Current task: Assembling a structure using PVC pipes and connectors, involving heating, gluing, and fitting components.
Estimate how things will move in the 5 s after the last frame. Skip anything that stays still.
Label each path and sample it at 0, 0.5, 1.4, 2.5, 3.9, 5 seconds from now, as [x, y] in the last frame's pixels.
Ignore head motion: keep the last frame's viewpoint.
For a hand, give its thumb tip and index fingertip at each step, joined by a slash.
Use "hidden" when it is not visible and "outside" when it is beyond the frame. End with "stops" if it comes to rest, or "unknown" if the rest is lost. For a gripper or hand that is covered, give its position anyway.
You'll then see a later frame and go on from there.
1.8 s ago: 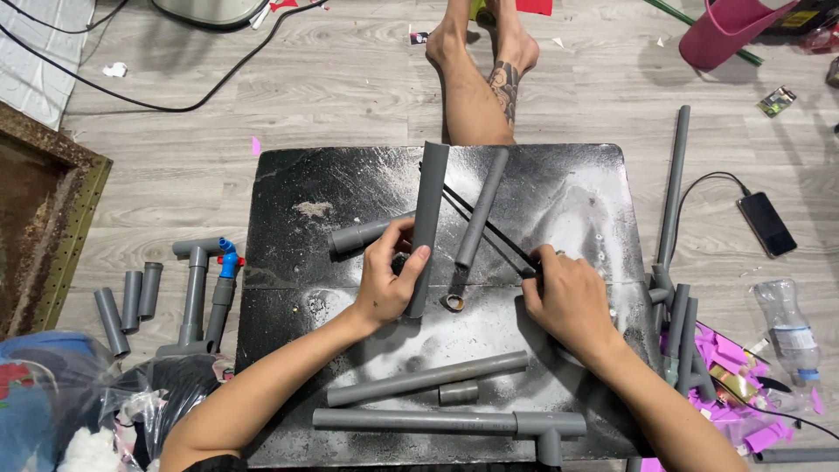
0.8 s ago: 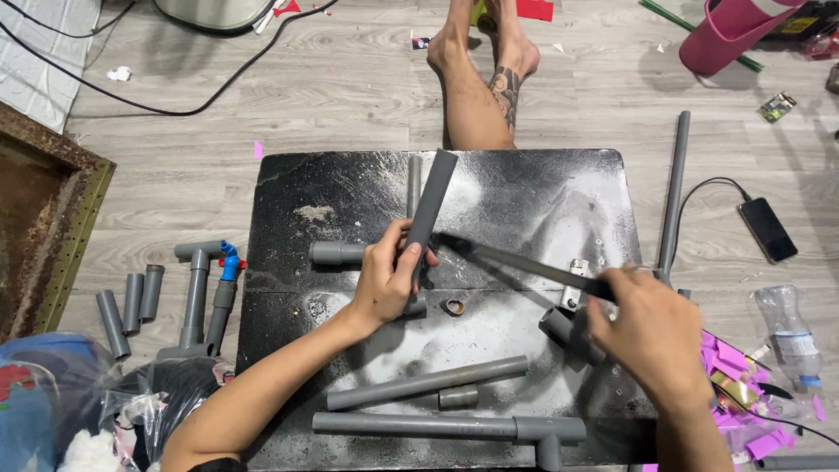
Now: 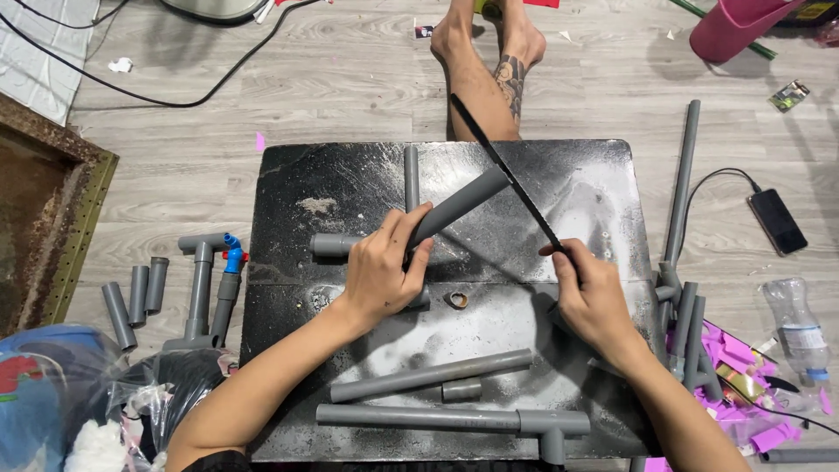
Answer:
black hacksaw: [516, 187] [518, 189] [517, 188] [518, 186] [512, 186] [571, 178]
right hand: [558, 257]/[539, 254] [560, 258]/[544, 263] [556, 261]/[540, 264] [556, 263]/[546, 267] [540, 269]/[539, 270] [569, 263]/[560, 262]

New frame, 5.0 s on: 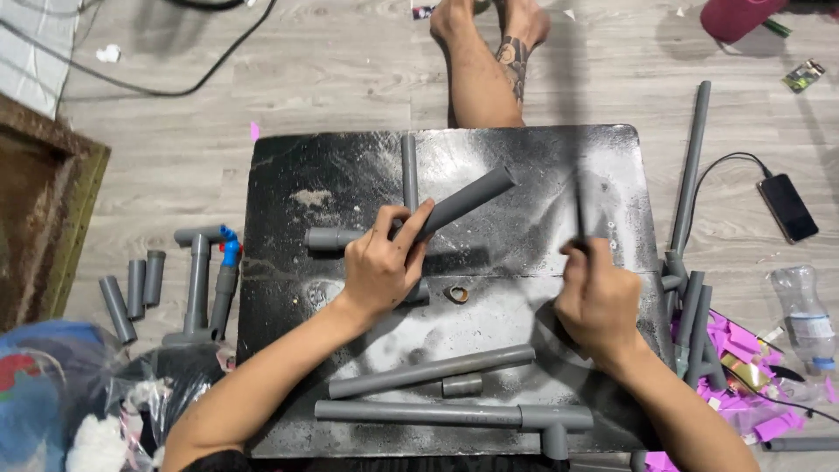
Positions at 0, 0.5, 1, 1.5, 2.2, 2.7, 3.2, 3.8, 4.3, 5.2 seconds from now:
thick gray PVC pipe: [442, 214] [444, 214] [439, 210] [438, 209] [445, 214] [444, 215] [443, 211] [427, 237] [425, 222] [432, 232]
black hacksaw: [577, 164] [530, 196] [548, 193] [577, 161] [576, 165] [526, 201] [528, 168] [516, 179] [502, 197] [505, 207]
left hand: [425, 234]/[434, 201] [427, 232]/[439, 200] [423, 227]/[433, 197] [423, 228]/[432, 197] [426, 230]/[437, 201] [426, 229]/[437, 203] [424, 226]/[431, 199] [414, 254]/[430, 225] [421, 234]/[429, 210] [431, 237]/[435, 216]
right hand: [574, 253]/[564, 251] [552, 255]/[548, 252] [568, 256]/[561, 256] [577, 263]/[565, 262] [576, 265]/[565, 262] [548, 258]/[550, 258] [552, 257]/[550, 258] [540, 261]/[538, 270] [541, 264]/[544, 274] [541, 272]/[545, 277]

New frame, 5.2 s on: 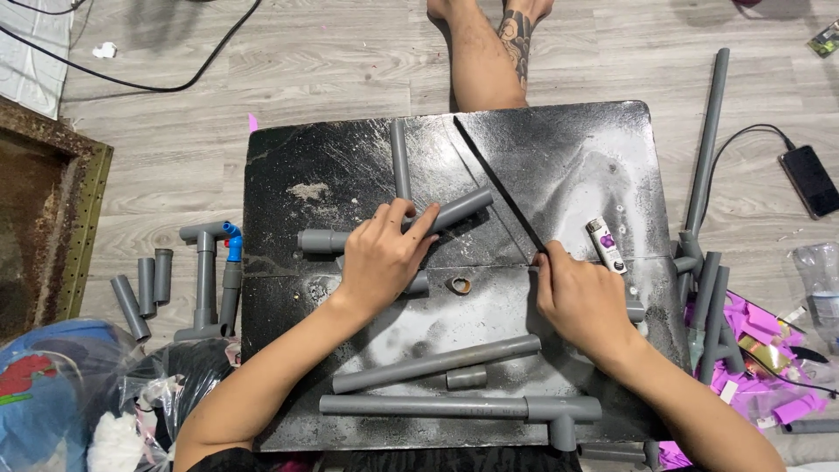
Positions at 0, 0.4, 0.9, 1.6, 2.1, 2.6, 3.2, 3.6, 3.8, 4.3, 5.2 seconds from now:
thick gray PVC pipe: [430, 224] [433, 222] [435, 226] [489, 262] [457, 264] [440, 253] [456, 235] [453, 230] [455, 233] [454, 241] [448, 241]
black hacksaw: [505, 195] [506, 196] [506, 199] [532, 175] [531, 175] [525, 182] [527, 181] [521, 190] [519, 191] stops
left hand: [429, 230]/[432, 208] [432, 229]/[440, 208] [434, 239]/[444, 212] [465, 282]/[486, 261] [435, 280]/[457, 249] [427, 286]/[439, 241] [431, 260]/[448, 233] [440, 254]/[443, 236] [439, 255]/[441, 236] [437, 240]/[452, 227] [451, 248]/[450, 236]
right hand: [544, 262]/[548, 267] [542, 260]/[547, 268] [538, 260]/[543, 268] [566, 247]/[560, 253] [565, 245]/[560, 254] [558, 248]/[559, 255] [564, 248]/[561, 253] [558, 252]/[562, 258] [557, 253]/[562, 258] [553, 255]/[559, 257] [548, 253]/[556, 260]

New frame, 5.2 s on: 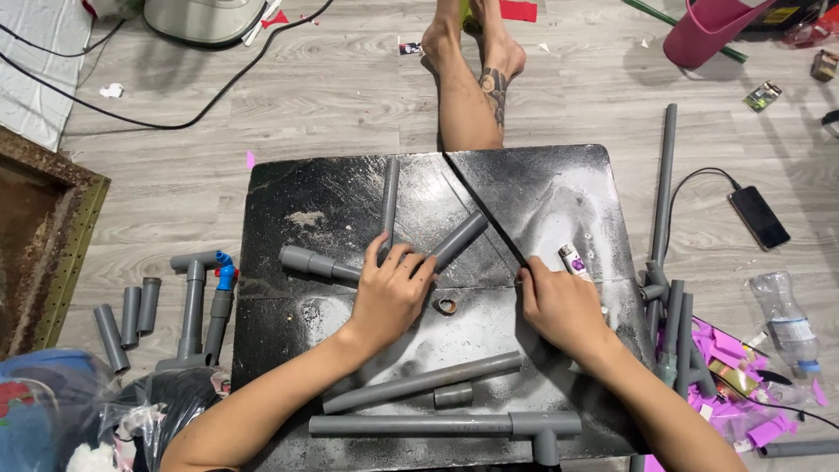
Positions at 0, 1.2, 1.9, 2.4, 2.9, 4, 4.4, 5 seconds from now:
black hacksaw: [492, 220] [507, 188] [503, 203] [494, 211] [490, 216] [499, 201] [501, 201] [519, 194]
right hand: [523, 274]/[531, 281] [534, 263]/[535, 268] [521, 268]/[528, 278] [514, 269]/[522, 283] [513, 275]/[522, 287] [523, 268]/[531, 282] [516, 270]/[523, 279] [533, 261]/[534, 268]

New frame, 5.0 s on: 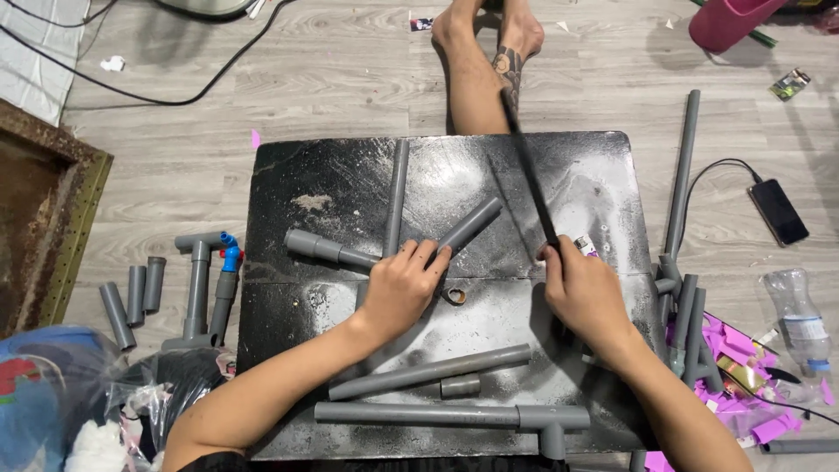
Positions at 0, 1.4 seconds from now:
black hacksaw: [535, 184] [514, 200]
right hand: [547, 252]/[547, 260] [535, 269]/[545, 269]

